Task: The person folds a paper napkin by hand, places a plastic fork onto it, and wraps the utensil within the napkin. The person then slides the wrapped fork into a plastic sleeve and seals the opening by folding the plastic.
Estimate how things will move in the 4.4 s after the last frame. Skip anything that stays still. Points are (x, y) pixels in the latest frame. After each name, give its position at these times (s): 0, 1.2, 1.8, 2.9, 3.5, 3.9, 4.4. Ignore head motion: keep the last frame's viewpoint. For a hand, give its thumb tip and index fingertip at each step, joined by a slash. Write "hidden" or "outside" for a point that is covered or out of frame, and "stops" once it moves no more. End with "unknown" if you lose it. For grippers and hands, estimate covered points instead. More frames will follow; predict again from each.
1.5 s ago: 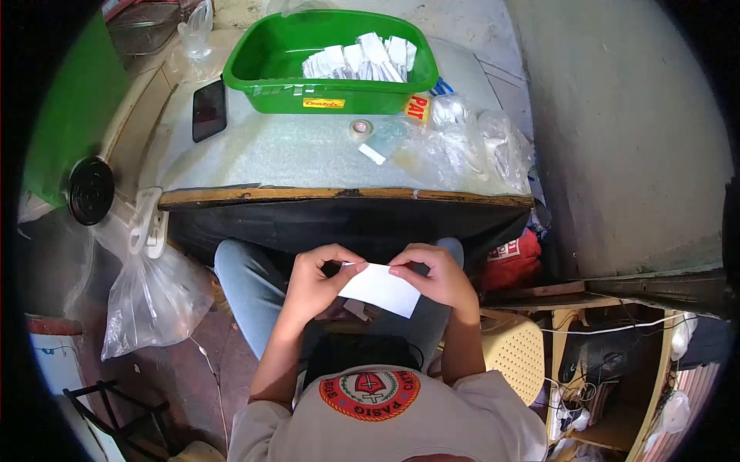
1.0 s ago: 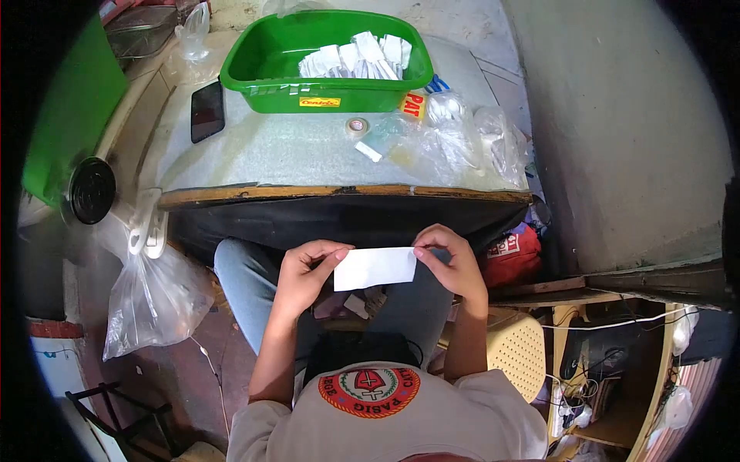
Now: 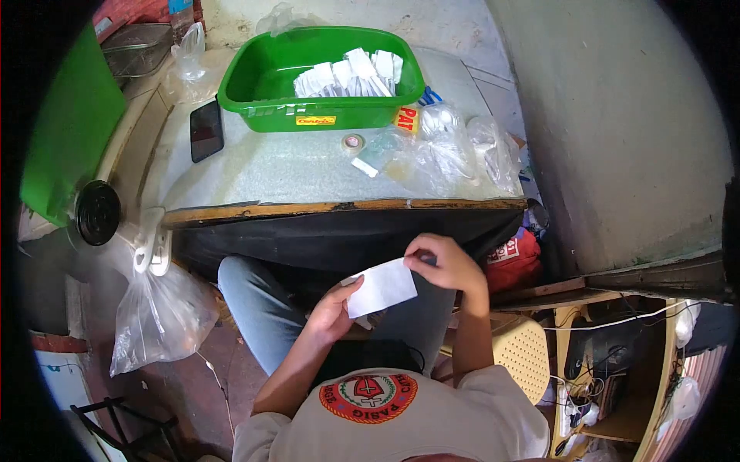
white paper napkin: (379, 288) (350, 258) (355, 259) (355, 226) (360, 257) (366, 265) (367, 257)
white plastic spoon: hidden (433, 125) (470, 94) (359, 257) (387, 276) (394, 279) hidden
left hand: (359, 279)/(374, 276) (322, 261)/(336, 252) (326, 261)/(340, 254) (315, 240)/(333, 221) (321, 271)/(328, 218) (337, 275)/(339, 269) (343, 259)/(341, 252)
right hand: (408, 262)/(412, 258) (427, 128)/(437, 125) (468, 84)/(469, 83) (357, 255)/(356, 243) (379, 261)/(371, 248) (381, 268)/(374, 262) (381, 273)/(376, 237)

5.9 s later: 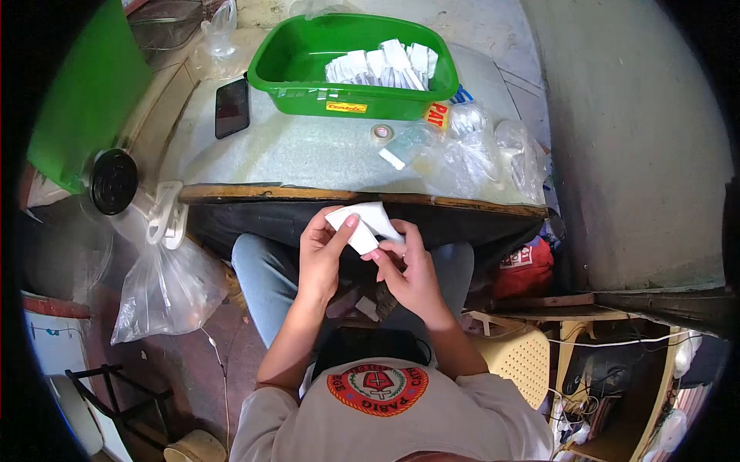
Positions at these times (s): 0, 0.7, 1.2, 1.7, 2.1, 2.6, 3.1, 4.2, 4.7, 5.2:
white paper napkin: (363, 224) (359, 213) (362, 213) (363, 216) (363, 223) (367, 221) (367, 229) (339, 251) stops
white plastic spoon: hidden hidden hidden (377, 261) (378, 259) (387, 267) (382, 273) (350, 285) stops
white plastic fork: hidden hidden hidden hidden hidden hidden hidden hidden (522, 141) (541, 133)
left hand: (351, 219)/(352, 210) (341, 214)/(344, 207) (345, 210)/(346, 206) (347, 213)/(346, 209) (344, 218)/(344, 214) (342, 222)/(361, 212) (338, 226)/(356, 221) (315, 247)/(331, 242) stops
right hand: (375, 254)/(383, 229) (366, 253)/(384, 227) (367, 249)/(388, 223) (367, 249)/(376, 227) (367, 238)/(373, 239) (374, 245)/(372, 239) (372, 253)/(364, 240) (519, 158)/(519, 153) (521, 151)/(521, 130) (532, 129)/(532, 128)

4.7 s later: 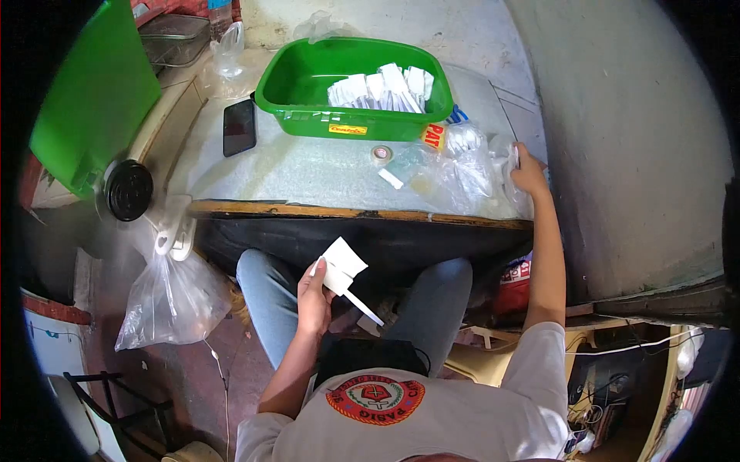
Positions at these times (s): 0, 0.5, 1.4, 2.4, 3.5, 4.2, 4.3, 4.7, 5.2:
white paper napkin: (339, 264) (336, 265) (371, 238) (356, 234) (357, 239) stops
white plastic spoon: (349, 297) (348, 296) (381, 275) (371, 271) stops
white plastic fork: (516, 157) (532, 149) (399, 247) (373, 270) stops
left hand: (319, 260)/(335, 256) (317, 261)/(331, 257) (350, 233)/(365, 228) (331, 237)/(347, 229) (334, 241)/(350, 232) (331, 242)/(346, 234) stops
right hand: (515, 167)/(514, 146) (524, 145)/(524, 144) (427, 271)/(416, 260) (389, 280)/(391, 273) (386, 280)/(384, 270) stops

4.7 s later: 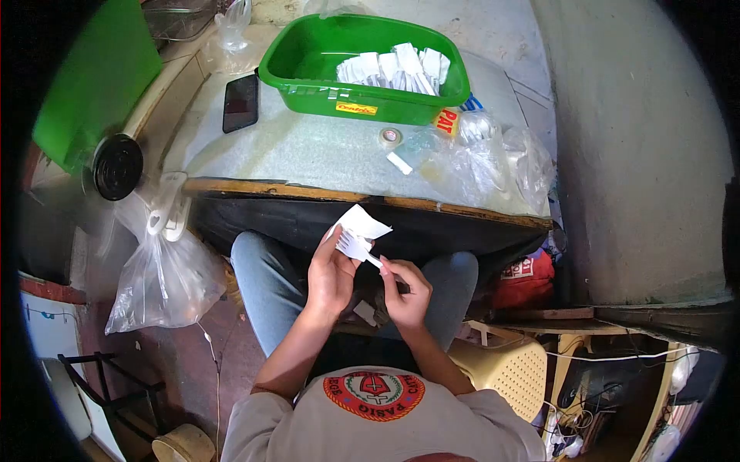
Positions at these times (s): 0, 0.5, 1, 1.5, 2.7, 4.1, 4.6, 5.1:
white paper napkin: (358, 230) (358, 232) (358, 232) (354, 233) (360, 241) (358, 248) (373, 256) (374, 260)
white plastic spoon: (371, 260) (371, 262) (372, 262) (369, 261) (372, 267) (368, 282) hidden hidden
white plastic fork: (370, 258) (371, 260) (372, 261) (368, 259) (372, 266) (368, 281) hidden hidden
left hand: (335, 228)/(351, 220) (335, 230)/(349, 223) (335, 232)/(349, 224) (331, 232)/(344, 225) (352, 234)/(370, 221) (380, 238)/(395, 227) (384, 261)/(394, 240) (372, 267)/(386, 238)
right hand: (385, 267)/(385, 260) (383, 270)/(383, 263) (385, 270)/(386, 262) (384, 269)/(382, 261) (380, 279)/(377, 266) (373, 296)/(358, 301) (386, 264)/(396, 259) (384, 263)/(394, 261)

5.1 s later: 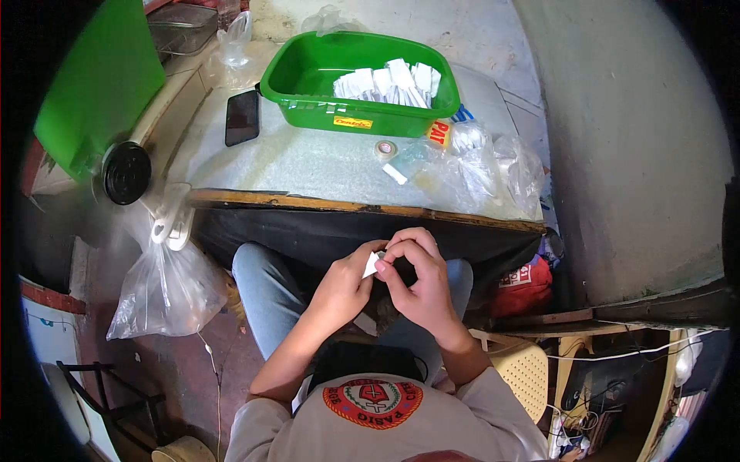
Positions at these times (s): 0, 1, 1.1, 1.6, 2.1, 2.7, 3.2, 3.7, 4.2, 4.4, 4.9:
white paper napkin: (372, 263) (389, 261) (393, 255) (405, 249) (398, 247) (402, 253) (385, 296) (394, 281) (398, 277) (429, 265) (446, 285)
white plastic spoon: hidden (368, 291) (371, 275) (383, 280) (380, 272) (379, 273) (372, 329) (376, 321) (382, 315) (409, 285) (436, 308)
white plastic fork: hidden (367, 290) (370, 274) (379, 279) (376, 270) (375, 266) (370, 328) (374, 321) (380, 315) (405, 283) (432, 306)
left hand: (371, 271)/(383, 243) (393, 290)/(401, 259) (387, 277)/(387, 249) (375, 269)/(381, 258) (371, 262)/(379, 237) (390, 285)/(377, 235) (396, 302)/(404, 292) (400, 290)/(412, 285) (402, 289)/(412, 279) (409, 303)/(417, 295) (467, 160)/(469, 146)
right hand: (381, 265)/(391, 262) (403, 252)/(404, 245) (406, 249)/(409, 240) (413, 240)/(415, 238) (409, 237)/(412, 230) (421, 247)/(423, 242) (406, 303)/(400, 288) (394, 286)/(392, 261) (398, 277)/(390, 270) (434, 257)/(421, 253) (450, 280)/(439, 278)

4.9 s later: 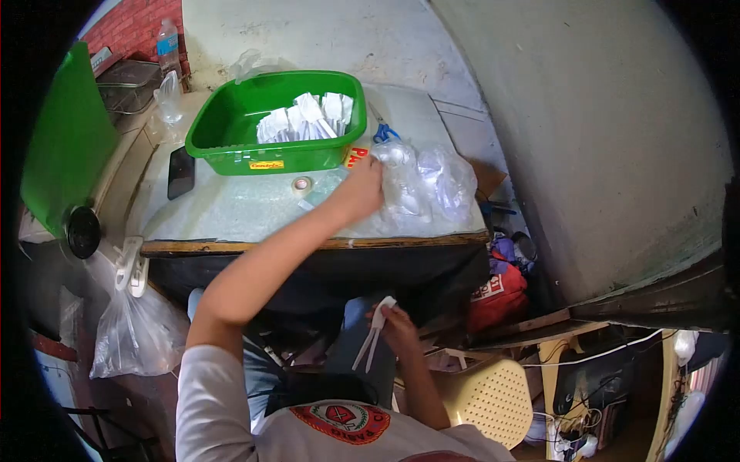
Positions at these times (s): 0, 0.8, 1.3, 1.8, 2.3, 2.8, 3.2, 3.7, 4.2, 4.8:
white paper napkin: (383, 312) (391, 324) (389, 322) (384, 319) (383, 318) (408, 319) (341, 331) (313, 327) (294, 314) (316, 305)
white plastic spoon: (375, 336) (385, 342) (383, 342) (378, 340) (377, 338) (400, 342) (340, 352) (308, 349) (285, 345) (300, 338)
white plastic fork: (370, 335) (380, 342) (379, 340) (374, 338) (373, 336) (395, 339) (335, 351) (304, 348) (278, 342) (294, 335)
clear plastic sleeve: hidden hidden (337, 179) (337, 180) (344, 214) (353, 256) (330, 276) (302, 301) (276, 324) (290, 317)
left hand: (377, 182)/(380, 167) (353, 207)/(349, 187) (332, 201)/(334, 183) (329, 190)/(328, 187) (357, 130)/(366, 121) (340, 280)/(340, 276) (329, 323)/(324, 300) (302, 321)/(298, 294) (277, 315)/(278, 309) (283, 319)/(298, 330)
right hand: (385, 307)/(374, 305) (395, 318)/(386, 319) (393, 317)/(385, 316) (391, 315)/(381, 313) (387, 313)/(379, 312) (417, 317)/(409, 313) (339, 331)/(330, 323) (311, 324)/(305, 317) (293, 307)/(282, 302) (319, 298)/(306, 292)

